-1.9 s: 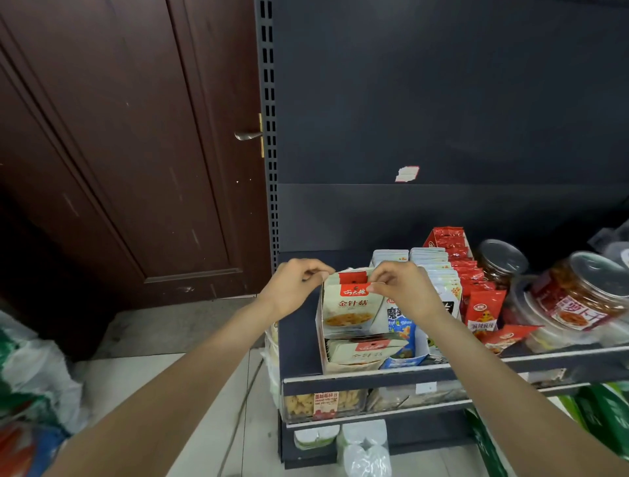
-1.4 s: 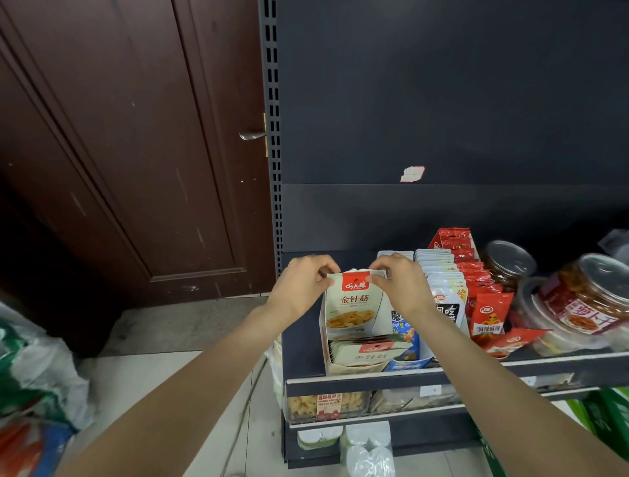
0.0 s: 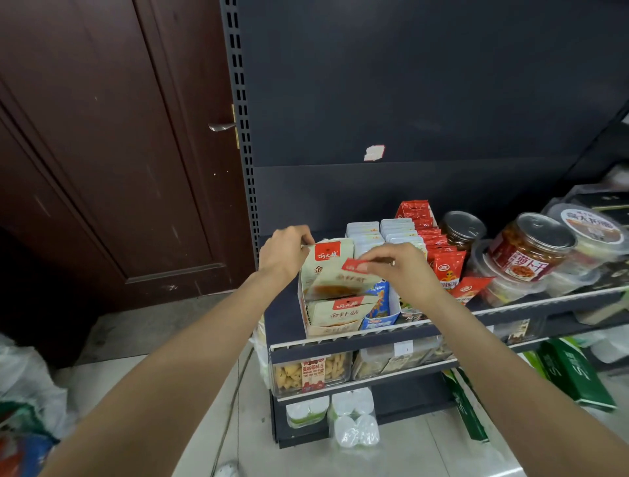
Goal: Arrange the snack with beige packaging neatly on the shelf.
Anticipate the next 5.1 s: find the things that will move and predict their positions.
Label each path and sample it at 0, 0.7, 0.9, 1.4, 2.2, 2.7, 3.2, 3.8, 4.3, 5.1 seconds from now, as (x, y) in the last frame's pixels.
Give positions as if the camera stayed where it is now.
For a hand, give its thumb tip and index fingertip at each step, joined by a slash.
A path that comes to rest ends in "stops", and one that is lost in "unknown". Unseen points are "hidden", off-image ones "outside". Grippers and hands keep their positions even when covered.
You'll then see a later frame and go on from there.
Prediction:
beige enoki mushroom snack packet: (342, 278) (367, 222) (372, 210) (366, 224) (383, 233) (373, 234) (355, 252) (318, 261) (317, 254) (325, 274)
left hand: (305, 244)/(311, 243) (311, 254)/(314, 232) (307, 231)/(312, 235) (300, 238)/(303, 216) (306, 258)/(307, 196) (296, 254)/(311, 239) (292, 257)/(302, 237) (295, 252)/(306, 243) (297, 253)/(308, 242) (307, 273)/(313, 232)
right hand: (359, 264)/(354, 261) (391, 210)/(387, 202) (404, 199)/(400, 192) (403, 224)/(390, 207) (390, 245)/(401, 200) (393, 222)/(387, 215) (373, 235)/(362, 229) (336, 250)/(333, 250) (335, 243)/(333, 238) (340, 280)/(335, 278)

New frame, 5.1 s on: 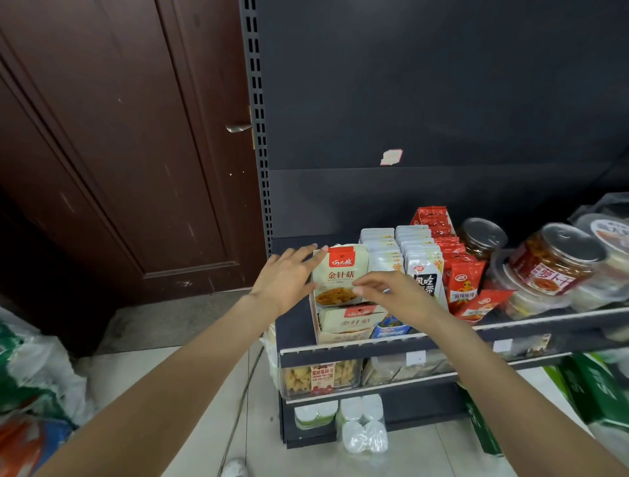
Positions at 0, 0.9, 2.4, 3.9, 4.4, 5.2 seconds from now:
beige enoki mushroom snack packet: (351, 305) (360, 279) (384, 264) (344, 269) (340, 276) (336, 269)
left hand: (319, 279)/(326, 238) (319, 280)/(327, 239) (325, 279)/(321, 213) (315, 258)/(323, 244) (316, 255)/(323, 245) (316, 270)/(326, 244)
right hand: (352, 288)/(347, 286) (372, 256)/(366, 252) (414, 275)/(432, 222) (367, 242)/(361, 241) (359, 257)/(352, 252) (350, 254)/(350, 232)

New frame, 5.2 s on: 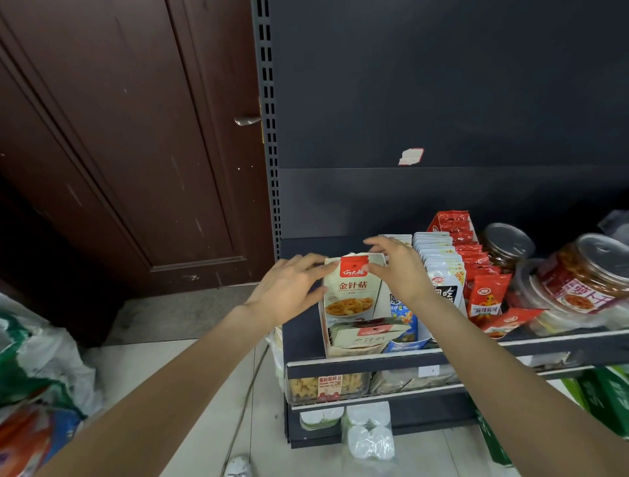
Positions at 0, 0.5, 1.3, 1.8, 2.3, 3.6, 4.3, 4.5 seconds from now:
beige enoki mushroom snack packet: (352, 288) (356, 310) (356, 310) (356, 310) (356, 310) (356, 310) hidden hidden
beige enoki mushroom snack packet: hidden (365, 324) (381, 305) (388, 262) (405, 272) (393, 296) (349, 289) (348, 286)
left hand: (327, 281)/(338, 253) (328, 298)/(336, 258) (327, 298)/(333, 258) (324, 246)/(338, 262) (346, 284)/(352, 225) (323, 255)/(336, 254) (327, 265)/(336, 253) (327, 271)/(335, 253)
right hand: (364, 263)/(364, 240) (365, 308)/(361, 302) (396, 279)/(388, 277) (426, 246)/(422, 239) (457, 267)/(449, 245) (416, 262)/(407, 252) (367, 260)/(369, 246) (363, 262)/(364, 253)

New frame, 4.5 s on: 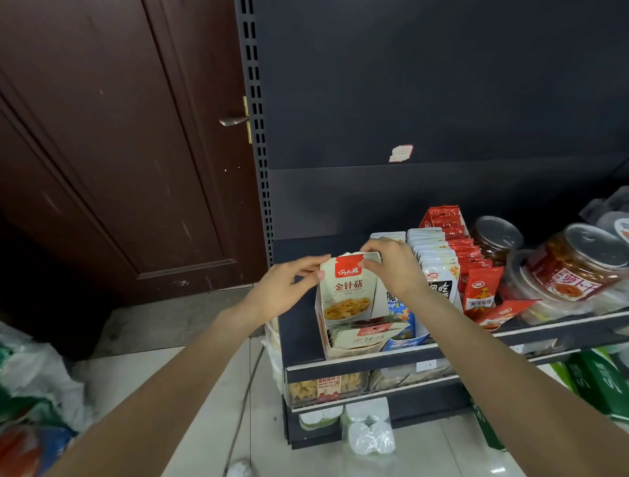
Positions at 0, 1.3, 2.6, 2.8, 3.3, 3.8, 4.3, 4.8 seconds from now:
beige enoki mushroom snack packet: (348, 288) (375, 340) stops
beige enoki mushroom snack packet: hidden (397, 373) (401, 391) (410, 364) (470, 418) (435, 376) (383, 321) (370, 298)
left hand: (324, 272)/(331, 254) (351, 328)/(357, 317) (310, 256)/(320, 254) (300, 253)/(310, 230) (322, 298)/(318, 223) (308, 271)/(321, 262) (323, 261)/(329, 263) (338, 273)/(353, 255)
right hand: (359, 261)/(359, 252) (391, 327)/(381, 318) (414, 262)/(396, 276) (410, 271)/(409, 253) (416, 302)/(437, 229) (413, 282)/(406, 269) (398, 277)/(390, 249) (377, 264)/(374, 255)

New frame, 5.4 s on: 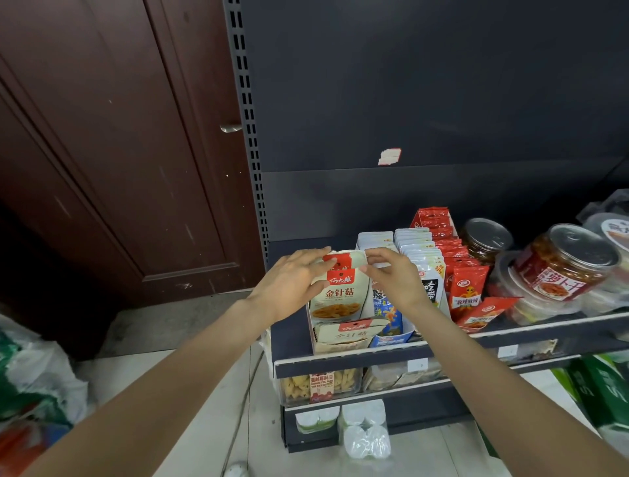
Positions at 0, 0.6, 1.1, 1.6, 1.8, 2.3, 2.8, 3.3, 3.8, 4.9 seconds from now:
beige enoki mushroom snack packet: (338, 295) (346, 310) (345, 306) (339, 295) (338, 294) (346, 308) stops
beige enoki mushroom snack packet: hidden hidden hidden hidden hidden hidden (351, 327) (341, 316) (357, 265) (352, 263)
left hand: (326, 278)/(337, 251) (322, 271)/(341, 251) (333, 273)/(342, 264) (304, 279)/(336, 249) (318, 282)/(337, 249) (323, 283)/(340, 248) (342, 319)/(349, 314) (331, 296)/(332, 294) (307, 250)/(311, 244) (291, 245)/(298, 236)
right hand: (360, 263)/(361, 254) (375, 287)/(374, 269) (371, 282)/(364, 270) (367, 276)/(360, 265) (366, 277)/(359, 266) (368, 279)/(369, 265) (388, 328)/(373, 309) (380, 307)/(372, 300) (396, 259)/(387, 256) (394, 264)/(388, 234)

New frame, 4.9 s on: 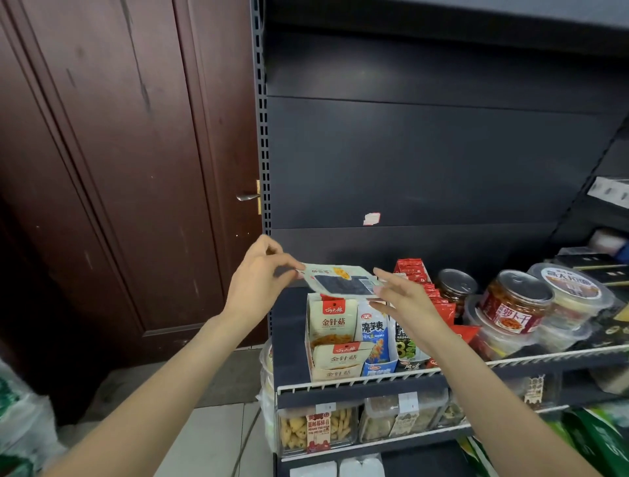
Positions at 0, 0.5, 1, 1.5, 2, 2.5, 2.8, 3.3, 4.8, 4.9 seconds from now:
beige enoki mushroom snack packet: (340, 280) (332, 291) (335, 278) (330, 301) (327, 293) (331, 310) stops
beige enoki mushroom snack packet: hidden hidden hidden hidden hidden (341, 344) (341, 339) (314, 295) (330, 264) (328, 266)
left hand: (298, 271)/(303, 265) (326, 260)/(324, 261) (323, 269)/(325, 271) (318, 305)/(324, 304) (329, 330)/(324, 293) (329, 337)/(337, 330) (331, 333)/(334, 330) (300, 277)/(300, 277) (296, 277)/(294, 230) (292, 267)/(295, 235)
right hand: (371, 287)/(367, 267) (348, 278)/(342, 272) (354, 276)/(348, 274) (350, 306)/(349, 305) (350, 300)/(348, 297) (358, 312)/(349, 293) (357, 311)/(348, 292) (357, 312)/(346, 291) (369, 276)/(371, 248) (370, 277)/(365, 257)

